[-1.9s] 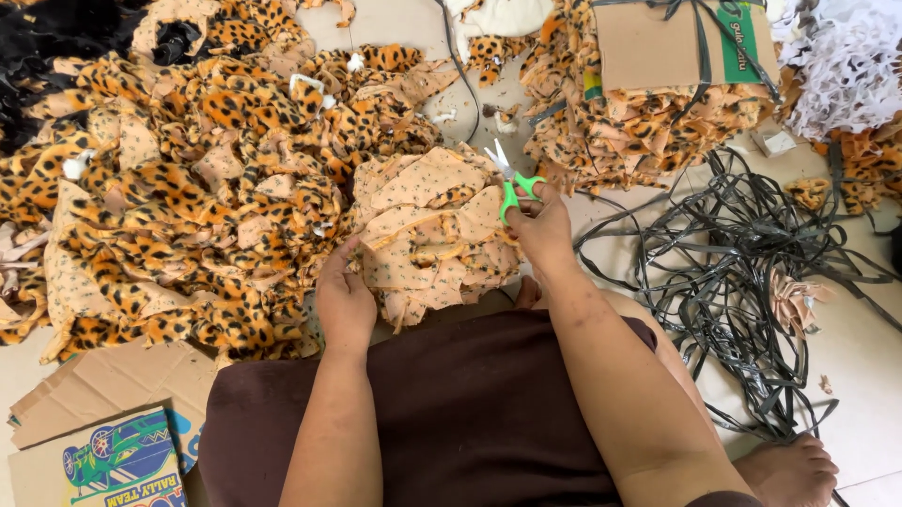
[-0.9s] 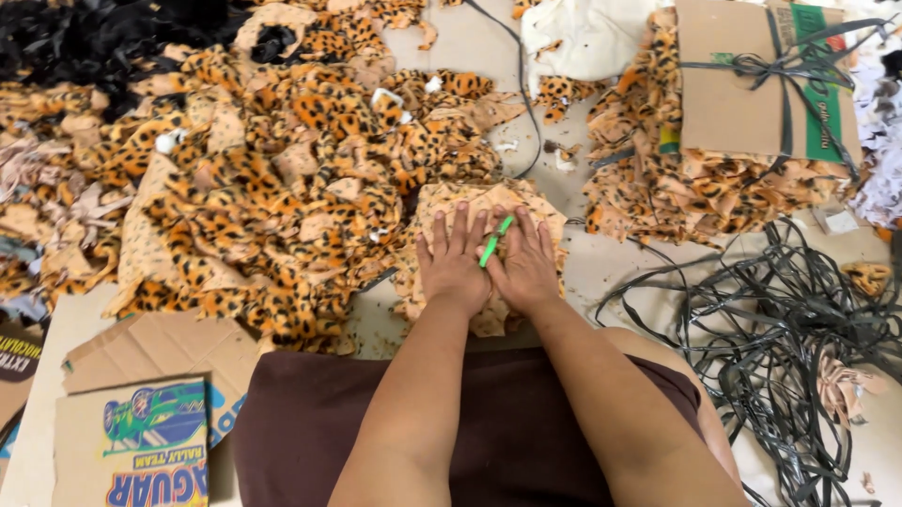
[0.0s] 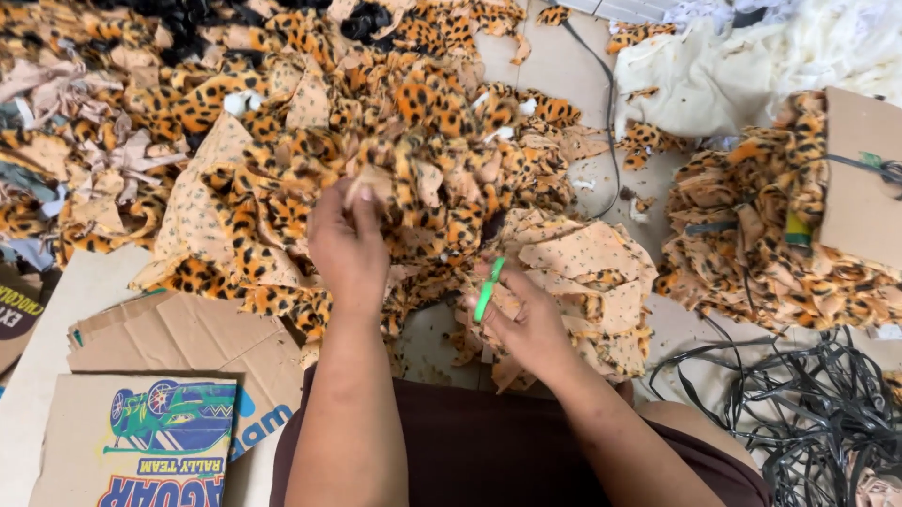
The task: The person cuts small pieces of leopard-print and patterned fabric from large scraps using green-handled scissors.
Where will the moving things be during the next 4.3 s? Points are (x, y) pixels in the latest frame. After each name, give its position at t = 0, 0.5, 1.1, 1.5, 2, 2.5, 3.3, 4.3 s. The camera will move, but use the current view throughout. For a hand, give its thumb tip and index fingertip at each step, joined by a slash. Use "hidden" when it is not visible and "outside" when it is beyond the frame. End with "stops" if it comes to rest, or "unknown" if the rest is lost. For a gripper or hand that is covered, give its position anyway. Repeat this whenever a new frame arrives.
green-handled scissors: (492, 282) (450, 242) (338, 240) (331, 210) (339, 188) (321, 42) (388, 274) (420, 236)
narrow leopard-print strip with peach backing: (372, 186) (250, 191) (261, 204) (247, 214) (223, 234) (264, 169) (366, 200) (385, 208)
left hand: (360, 191)/(362, 189) (218, 202)/(213, 184) (229, 205)/(226, 189) (211, 210)/(216, 197) (159, 220)/(160, 204) (196, 210)/(264, 195) (333, 184)/(363, 179) (391, 207)/(402, 243)
right hand: (471, 304)/(480, 271) (426, 260)/(431, 246) (338, 254)/(338, 294) (333, 242)/(346, 263) (320, 220)/(307, 211) (324, 60)/(290, 107) (386, 301)/(381, 325) (419, 246)/(387, 264)

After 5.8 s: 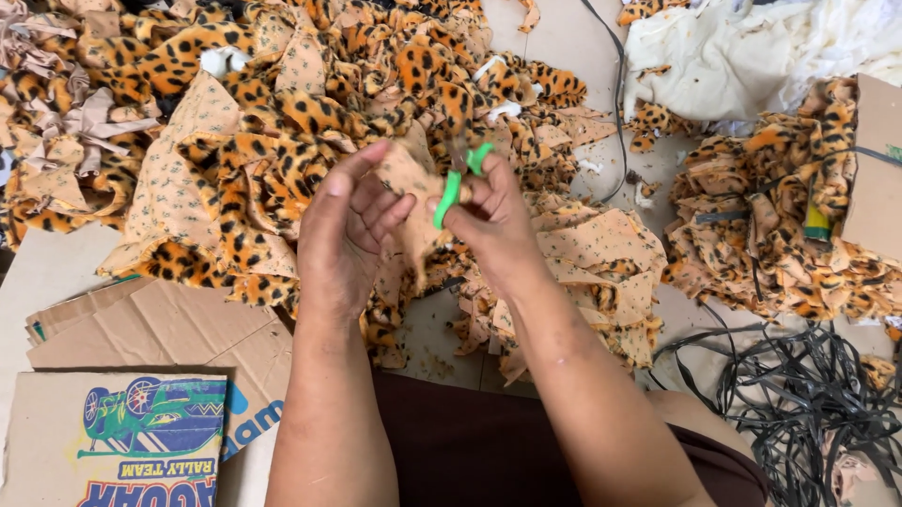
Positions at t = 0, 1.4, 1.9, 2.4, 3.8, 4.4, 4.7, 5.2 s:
green-handled scissors: (458, 169) (693, 211) (690, 281) (720, 299) (583, 272) (584, 277) (590, 278) (587, 128)
heap of leopard-print fabric scraps: (324, 148) (324, 148) (324, 148) (324, 148) (324, 148) (338, 149) (310, 113) (321, 141)
narrow leopard-print strip with peach backing: (416, 190) (633, 284) (604, 314) (619, 324) (558, 317) stops
left hand: (341, 179)/(382, 142) (570, 357)/(565, 346) (580, 354)/(562, 333) (616, 312)/(609, 307) (557, 285)/(575, 237) (449, 233)/(463, 212) (396, 190)/(396, 173) (461, 249)/(459, 247)
right hand: (431, 207)/(458, 167) (679, 237)/(688, 211) (674, 303)/(663, 295) (711, 303)/(686, 294) (567, 292)/(583, 257) (564, 287)/(583, 254) (567, 286)/(587, 254) (564, 132)/(570, 135)

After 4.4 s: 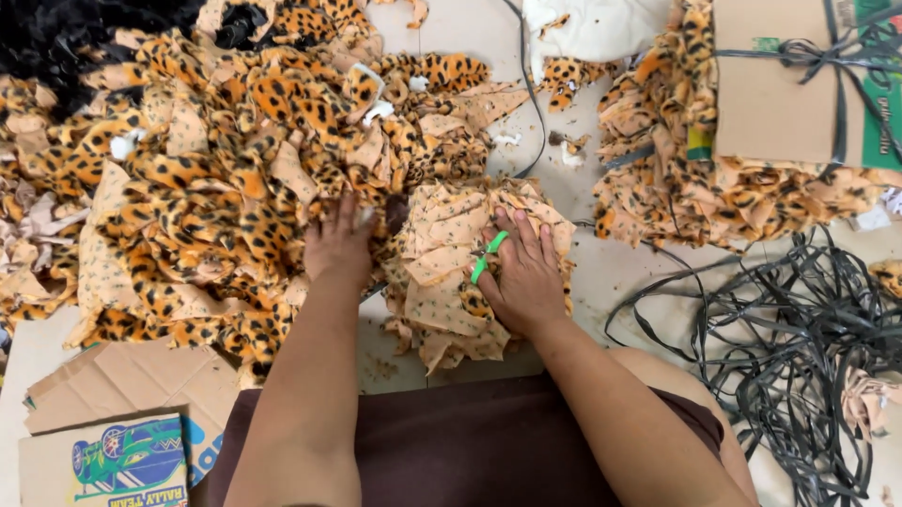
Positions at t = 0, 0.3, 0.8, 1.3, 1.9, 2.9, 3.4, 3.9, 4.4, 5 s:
green-handled scissors: (489, 253) (490, 254) (458, 108) (342, 108) (247, 60) (297, 103) (304, 125) (274, 237) (274, 181) (270, 251)
heap of leopard-print fabric scraps: (247, 190) (229, 160) (207, 184) (185, 176) (160, 183) (161, 182) (152, 185) stops
wide leopard-print piece with peach backing: hidden hidden hidden hidden hidden (233, 182) (107, 216) (205, 244) (222, 219) (219, 224)
small white fabric scrap: hidden hidden hidden hidden hidden hidden (180, 183) (214, 167) stops
left hand: (361, 241)/(378, 217) (317, 212)/(319, 195) (363, 255)/(373, 252) (335, 194)/(338, 215) (251, 210)/(205, 189) (223, 193)/(235, 199) (4, 222)/(38, 223) (192, 243)/(178, 250) (197, 237)/(210, 240) (207, 227)/(230, 206)
right hand: (470, 269)/(486, 232) (467, 268)/(484, 231) (428, 119)/(454, 118) (327, 143)/(354, 139) (258, 94)/(261, 60) (270, 123)/(281, 128) (290, 158)/(299, 161) (264, 270)/(272, 263) (250, 223)/(274, 210) (267, 280)/(294, 291)

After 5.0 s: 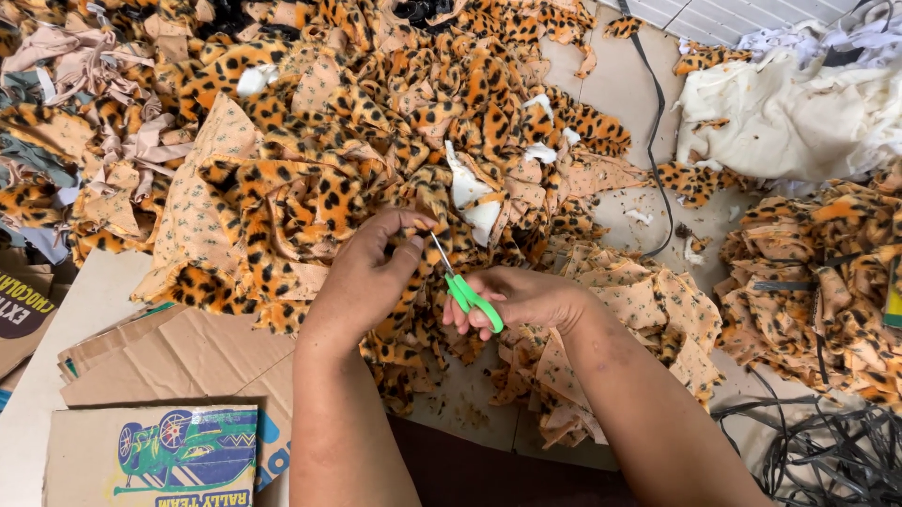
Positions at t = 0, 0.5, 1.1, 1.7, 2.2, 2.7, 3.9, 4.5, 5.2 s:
green-handled scissors: (458, 283) (461, 281) (460, 278) (477, 261) (453, 237) (413, 335) (513, 311) (503, 308) (499, 306)
wide leopard-print piece with peach backing: (420, 239) (419, 226) (418, 227) (429, 227) (406, 246) (391, 259) (461, 305) (452, 292) (440, 298)
left hand: (412, 240)/(433, 222) (425, 241)/(404, 179) (434, 250)/(415, 176) (430, 255)/(404, 179) (355, 238)/(362, 241) (361, 226)/(390, 226) (488, 252)/(487, 254) (479, 271)/(473, 279) (470, 264)/(468, 279)
right hand: (467, 322)/(457, 328) (470, 315)/(457, 324) (475, 315)/(479, 325) (497, 292)/(473, 315) (429, 257)/(425, 255) (424, 346)/(405, 389) (531, 344)/(495, 360) (513, 347)/(497, 353) (503, 349)/(506, 348)

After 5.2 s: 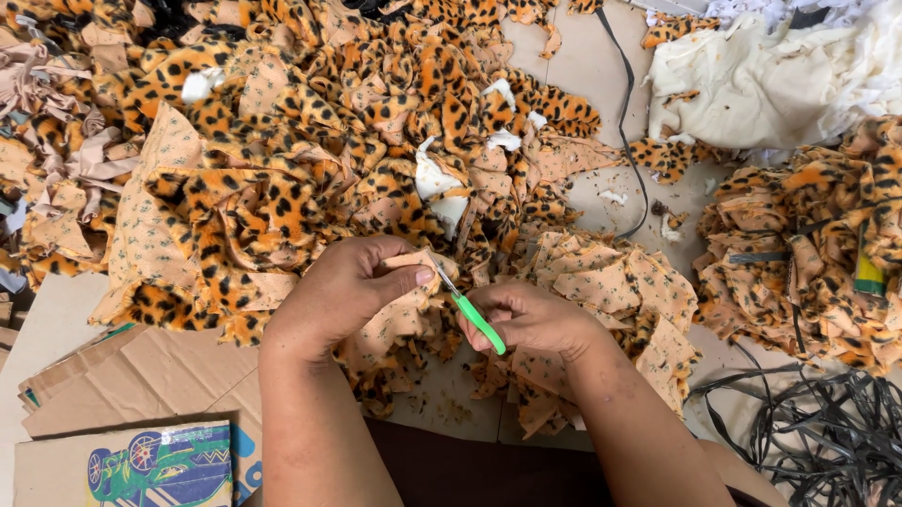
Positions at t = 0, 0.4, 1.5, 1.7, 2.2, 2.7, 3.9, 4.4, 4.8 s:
green-handled scissors: (464, 303) (457, 291) (453, 289) (530, 271) (748, 310) (692, 336) (725, 327) (600, 315) (634, 322)
wide leopard-print piece with peach backing: (402, 300) (402, 300) (371, 292) (416, 290) (595, 304) (580, 316) stops
left hand: (428, 264)/(428, 278) (430, 260)/(437, 273) (396, 243)/(402, 269) (410, 226)/(403, 260) (586, 254)/(605, 217) (579, 313)/(564, 245) (637, 379)/(623, 322) (588, 340)/(591, 286) (518, 312)/(523, 266)
right hand: (469, 348)/(475, 345) (459, 334)/(459, 338) (458, 321)/(455, 342) (531, 309)/(471, 271) (730, 339)/(669, 305) (672, 355)/(634, 330) (700, 344)/(696, 305) (582, 332)/(600, 293) (608, 347)/(625, 300)

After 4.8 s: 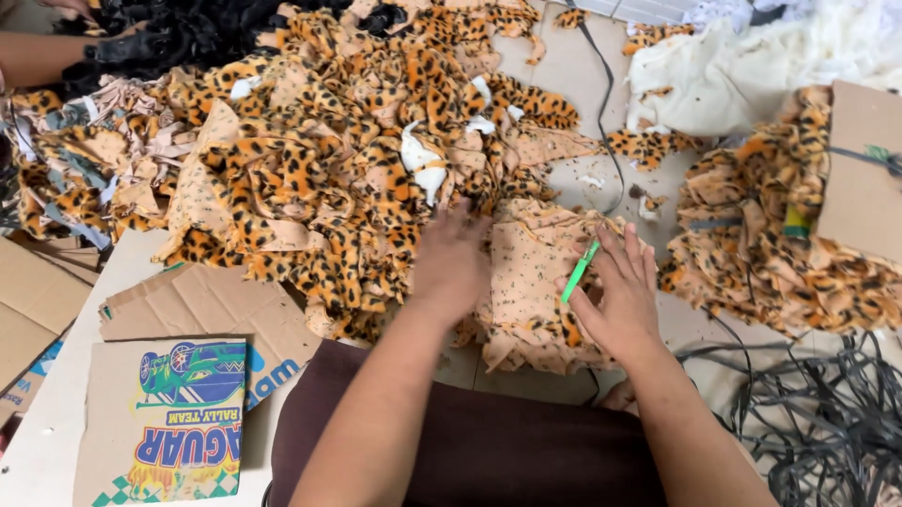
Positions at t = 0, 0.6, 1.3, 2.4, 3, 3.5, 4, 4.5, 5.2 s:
green-handled scissors: (582, 266) (393, 161) (411, 215) (390, 223) (390, 212) (401, 218) (391, 214) (394, 206) (415, 131)
furry orange leopard-print piece: hidden (377, 176) (392, 178) (365, 163) (360, 153) (367, 165) (369, 172) (378, 169) (361, 189)
small white fabric scrap: (423, 163) (423, 163) (423, 163) (423, 163) (423, 163) (423, 163) (423, 163) (423, 163) (436, 204)
left hand: (482, 258)/(490, 223) (383, 195)/(387, 180) (390, 196)/(394, 198) (345, 195)/(335, 149) (332, 188)/(328, 143) (337, 183)/(330, 153) (339, 186)/(343, 148) (355, 197)/(340, 144) (333, 188)/(316, 183)
right hand: (559, 288)/(576, 248) (393, 189)/(410, 161) (411, 243)/(414, 213) (384, 238)/(403, 266) (387, 228)/(402, 248) (403, 236)/(412, 257) (391, 232)/(399, 253) (394, 226)/(399, 245) (403, 141)/(406, 175)

